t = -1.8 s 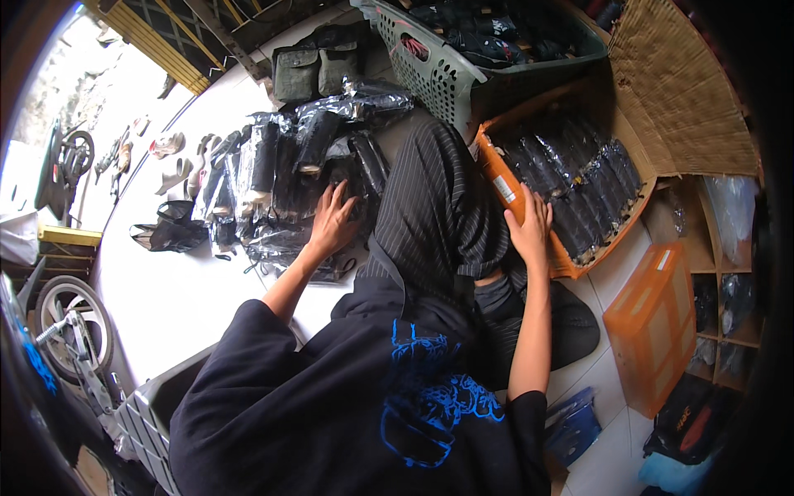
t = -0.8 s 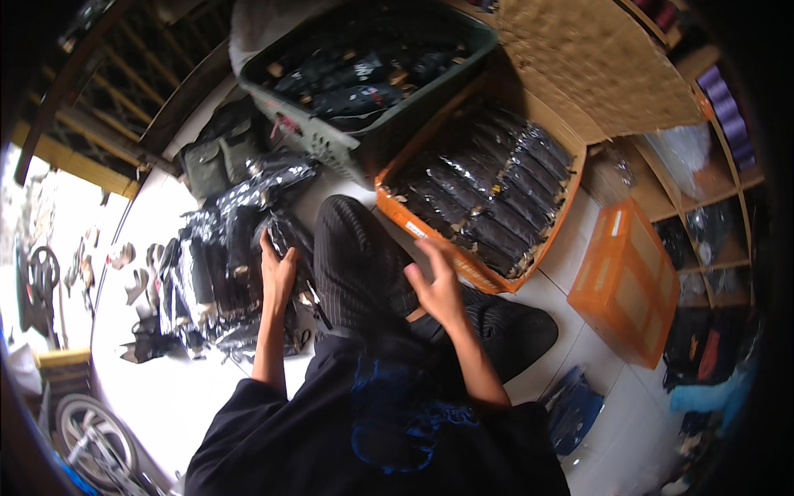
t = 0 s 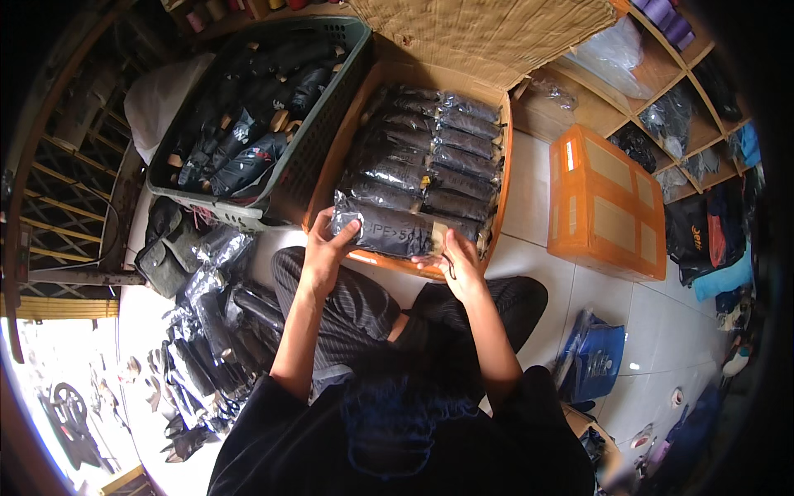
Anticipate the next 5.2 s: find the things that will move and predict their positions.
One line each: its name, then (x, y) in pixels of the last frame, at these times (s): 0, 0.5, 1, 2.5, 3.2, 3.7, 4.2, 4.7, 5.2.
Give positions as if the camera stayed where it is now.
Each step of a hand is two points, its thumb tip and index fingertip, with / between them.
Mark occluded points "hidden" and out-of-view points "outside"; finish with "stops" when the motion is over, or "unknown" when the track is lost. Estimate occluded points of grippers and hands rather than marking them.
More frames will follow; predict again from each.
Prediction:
plastic-wrapped black folding umbrella: (391, 232) (399, 150) stops
plastic-wrapped black folding umbrella: hidden hidden hidden (258, 302) (259, 303) (341, 248) (398, 175) (405, 138) (406, 138)
left hand: (355, 221)/(348, 209) (376, 144)/(364, 140) (377, 159)/(363, 141) (272, 296)/(249, 308) (243, 308)/(263, 288) (343, 257)/(334, 236) (367, 167)/(356, 156) (387, 132)/(375, 125) (398, 150)/(394, 128)
right hand: (451, 229)/(427, 233) (423, 151)/(440, 147) (417, 158)/(424, 144) (340, 242)/(341, 208) (314, 325)/(305, 289) (404, 253)/(393, 231) (426, 190)/(434, 181) (427, 134)/(439, 128) (412, 153)/(423, 131)

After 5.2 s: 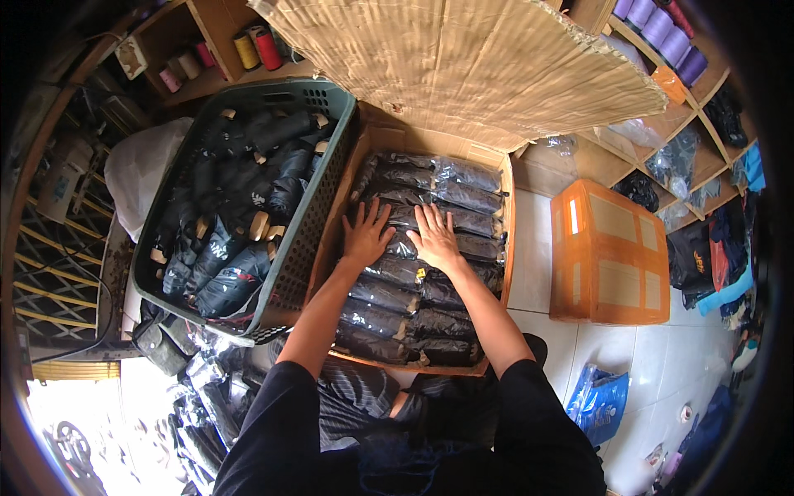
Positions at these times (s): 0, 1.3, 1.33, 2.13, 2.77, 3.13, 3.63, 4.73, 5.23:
plastic-wrapped black folding umbrella: hidden (258, 381) (258, 378) (253, 395) (367, 331) (405, 243) (407, 194) stops
left hand: (392, 230)/(387, 205) (268, 369)/(261, 380) (267, 367)/(261, 377) (229, 396)/(233, 390) (329, 332)/(311, 314) (370, 241)/(361, 230) (379, 185)/(366, 181) (391, 209)/(383, 193) (296, 391)/(297, 386)
right hand: (407, 233)/(419, 206) (336, 340)/(333, 312) (338, 339)/(335, 312) (326, 406)/(316, 368) (430, 323)/(419, 307) (441, 249)/(449, 236) (433, 192)/(444, 185) (399, 220)/(415, 194) (378, 270)/(386, 237)

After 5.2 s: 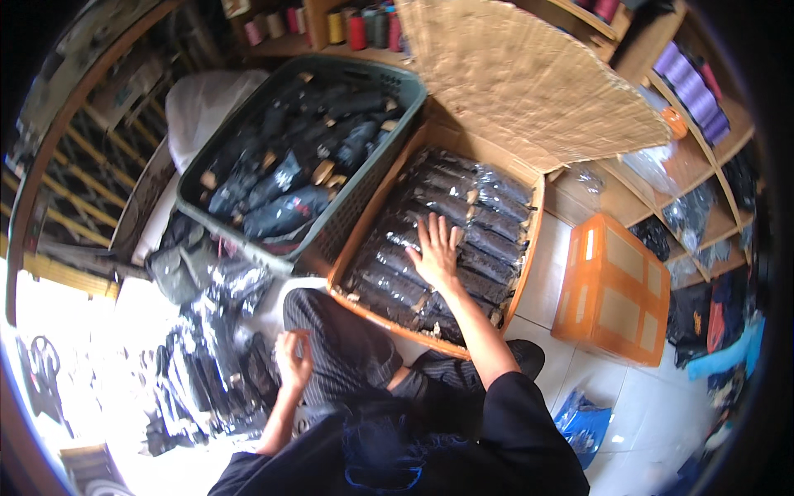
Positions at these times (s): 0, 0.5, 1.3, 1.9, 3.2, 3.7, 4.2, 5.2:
plastic-wrapped black folding umbrella: hidden (287, 367) (272, 352) (329, 324) (459, 170) (453, 168) stops
left hand: (304, 341)/(307, 335) (304, 364)/(281, 359) (269, 330)/(258, 324) (347, 321)/(327, 317) (439, 161)/(431, 152) (436, 168)/(425, 148) (447, 186)/(443, 164) (255, 369)/(229, 363)
right hand: (409, 248)/(423, 220) (404, 276)/(410, 249) (326, 376)/(319, 346) (371, 357)/(376, 331) (479, 184)/(495, 175) (472, 175)/(480, 163) (451, 186)/(465, 167) (401, 299)/(399, 282)

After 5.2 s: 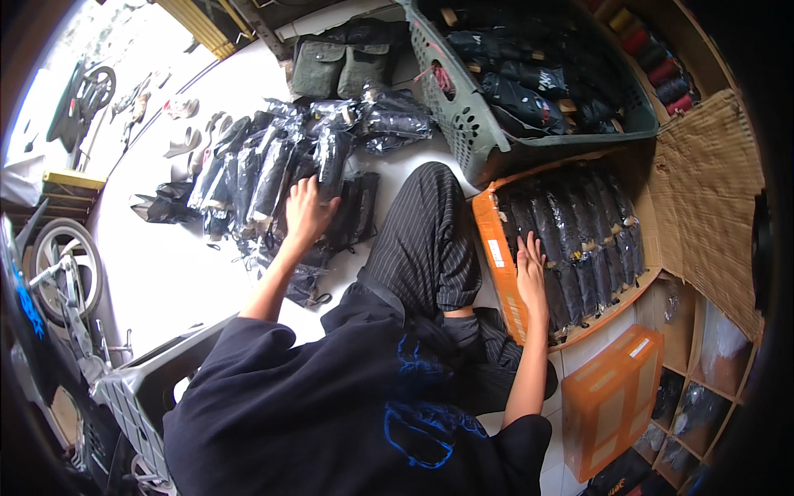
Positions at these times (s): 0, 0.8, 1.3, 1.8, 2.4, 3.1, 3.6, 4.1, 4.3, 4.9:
plastic-wrapped black folding umbrella: (329, 164) (465, 236) (556, 259) (631, 213) (630, 190) stops
left hand: (335, 201)/(314, 177) (444, 277)/(433, 220) (505, 317)/(524, 270) (613, 189)/(606, 181) (614, 176)/(623, 165) (605, 187)/(605, 165) (578, 205)/(577, 179) (352, 196)/(347, 173) (300, 186)/(272, 153) (257, 168)/(267, 172)
right hand: (520, 251)/(522, 236) (458, 253)/(465, 233) (528, 280)/(542, 259) (637, 233)/(638, 232) (624, 210)/(638, 202) (606, 197)/(626, 193) (578, 203)/(598, 193) (542, 223)/(566, 212) (537, 224)/(561, 209) (468, 247)/(483, 225)

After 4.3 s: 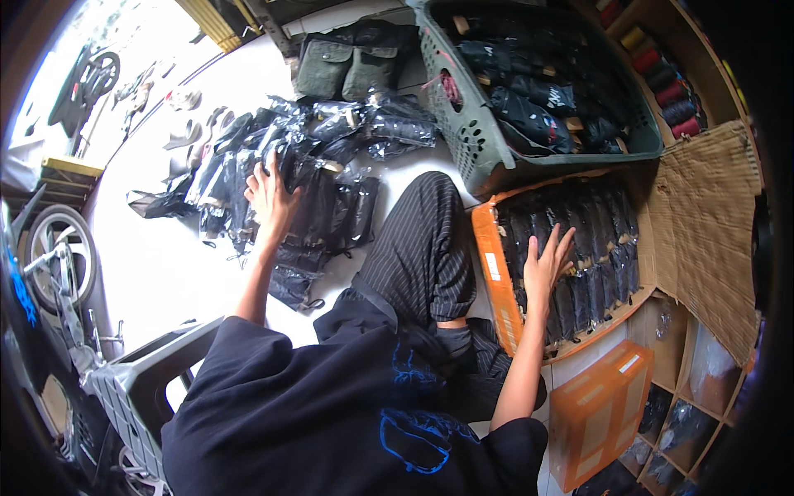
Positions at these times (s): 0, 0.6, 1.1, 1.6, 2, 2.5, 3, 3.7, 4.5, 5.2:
plastic-wrapped black folding umbrella: (273, 171) (279, 185) (507, 241) (534, 208) (529, 220) (529, 202) (524, 201) hidden hidden (522, 205)
plastic-wrapped black folding umbrella: hidden hidden hidden hidden hidden hidden hidden (286, 208) (322, 184) (582, 220)
left hand: (298, 189)/(272, 154) (256, 169)/(265, 173) (491, 248)/(490, 211) (524, 202)/(537, 183) (517, 213)/(545, 202) (481, 214)/(500, 203) (489, 208)/(492, 206) (308, 221)/(296, 199) (318, 216)/(309, 211) (560, 239)/(581, 212)
right hand: (534, 238)/(559, 224) (466, 261)/(481, 240) (468, 279)/(484, 261) (503, 234)/(525, 216) (497, 238)/(522, 226) (514, 220)/(536, 207) (513, 209)/(536, 196) (510, 220)/(521, 203) (414, 261)/(418, 242) (587, 226)/(585, 228)

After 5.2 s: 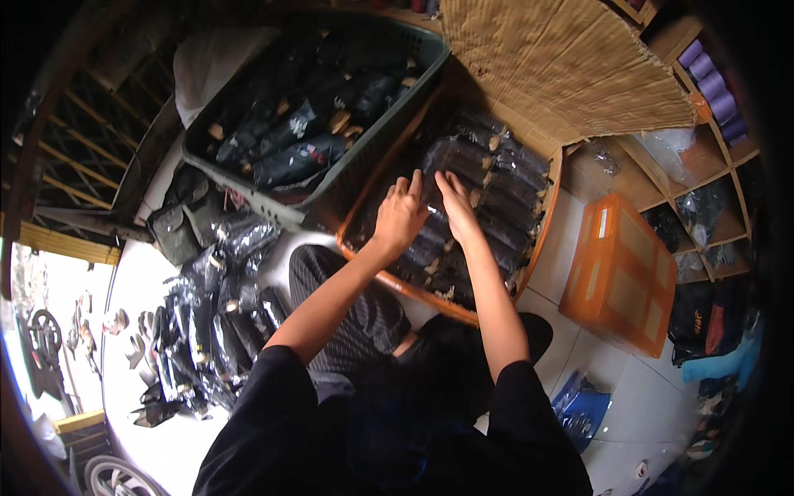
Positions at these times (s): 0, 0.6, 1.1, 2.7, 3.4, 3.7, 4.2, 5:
plastic-wrapped black folding umbrella: (429, 174) (407, 147) (402, 154) hidden hidden hidden (393, 166) hidden
plastic-wrapped black folding umbrella: hidden hidden hidden (232, 341) (233, 350) (275, 328) (435, 208) (432, 113)
left hand: (423, 208)/(417, 172) (390, 182)/(395, 159) (362, 235)/(371, 208) (265, 343)/(248, 332) (248, 348)/(229, 358) (283, 348)/(273, 332) (426, 240)/(415, 208) (432, 156)/(424, 129)
right hand: (437, 174)/(446, 172) (395, 161)/(416, 160) (384, 164)/(411, 156) (376, 239)/(383, 213) (357, 268)/(359, 243) (325, 334)/(317, 302) (437, 213)/(434, 208) (431, 114)/(443, 117)

